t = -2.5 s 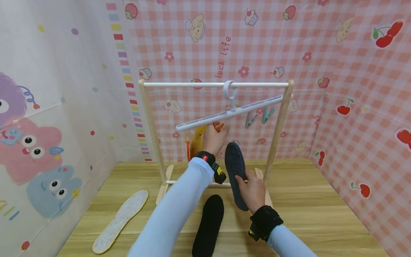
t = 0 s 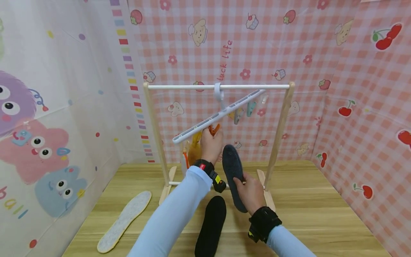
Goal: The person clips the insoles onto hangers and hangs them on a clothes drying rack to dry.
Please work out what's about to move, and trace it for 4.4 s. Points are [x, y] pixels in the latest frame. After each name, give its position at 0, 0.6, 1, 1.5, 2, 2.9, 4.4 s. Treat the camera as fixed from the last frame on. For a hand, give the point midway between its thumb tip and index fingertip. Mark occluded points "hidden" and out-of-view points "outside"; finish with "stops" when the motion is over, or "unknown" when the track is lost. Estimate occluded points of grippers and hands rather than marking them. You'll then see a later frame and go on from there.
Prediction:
dark blue-gray insole: [234, 176] [233, 177] [231, 175] [230, 174] [228, 172] [227, 168] [226, 164]
right hand: [232, 174] [232, 175] [231, 175] [230, 174] [228, 173] [228, 169] [225, 164]

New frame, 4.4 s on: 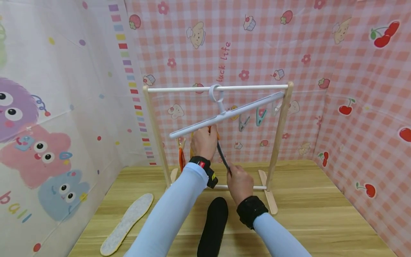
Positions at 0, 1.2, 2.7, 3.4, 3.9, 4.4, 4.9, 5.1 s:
dark blue-gray insole: [227, 165] [224, 165] [214, 157] [210, 156] [210, 160] stops
left hand: [212, 131] [215, 132] [219, 144] [213, 158] [213, 174] [210, 192] [204, 200] [200, 201]
right hand: [226, 165] [222, 165] [232, 183] [233, 194] [235, 200] [236, 207] [235, 211] [234, 213]

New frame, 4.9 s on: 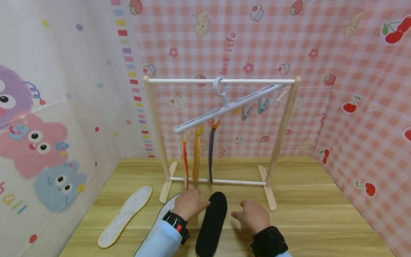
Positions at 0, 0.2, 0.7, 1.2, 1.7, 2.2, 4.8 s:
left hand: [204, 195] [200, 196] [186, 199] [172, 200] [160, 200] [145, 202] unknown
right hand: [234, 207] [234, 208] [235, 210] [235, 211] [237, 211] [238, 214] [239, 216]

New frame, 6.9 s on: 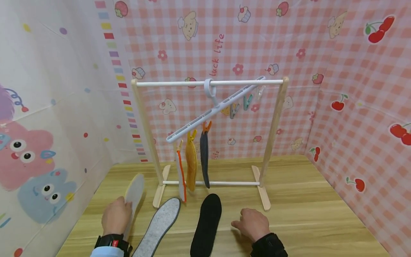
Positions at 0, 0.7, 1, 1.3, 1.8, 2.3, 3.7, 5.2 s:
white insole with yellow edge: [132, 206] [143, 203] [147, 200] [152, 199] [161, 200] [173, 196] [203, 194] [222, 202]
left hand: [130, 202] [141, 194] [146, 194] [150, 197] [161, 198] [172, 198] [202, 192] [220, 199]
right hand: [235, 218] [235, 217] [235, 216] [235, 216] [236, 216] [236, 216] [234, 211] [223, 201]

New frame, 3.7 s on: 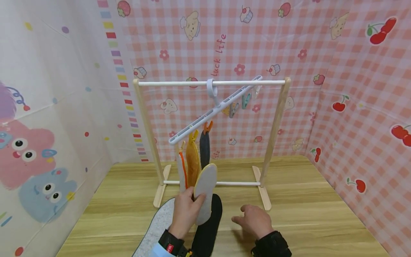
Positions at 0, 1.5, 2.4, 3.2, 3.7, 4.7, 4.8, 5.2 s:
white insole with yellow edge: [204, 194] [223, 202] [225, 201] [225, 199] [225, 198] [232, 193] [234, 193] [236, 193]
left hand: [203, 192] [221, 199] [223, 196] [220, 192] [217, 192] [216, 185] stops
right hand: [235, 211] [224, 201] [224, 196] [224, 193] [225, 193] [232, 189] [233, 189] [236, 189]

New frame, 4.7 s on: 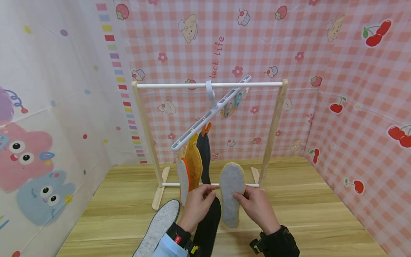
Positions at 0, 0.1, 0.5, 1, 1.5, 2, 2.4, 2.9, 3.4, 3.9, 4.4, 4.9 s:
white insole with yellow edge: [231, 195] [232, 195] [235, 194] [238, 194] [240, 194] stops
left hand: [215, 187] [215, 187] [215, 184] [220, 176] [225, 164] [227, 153] [224, 152] [221, 152] [218, 152] [218, 152] [225, 142] [228, 126]
right hand: [231, 190] [232, 190] [235, 190] [238, 190] stops

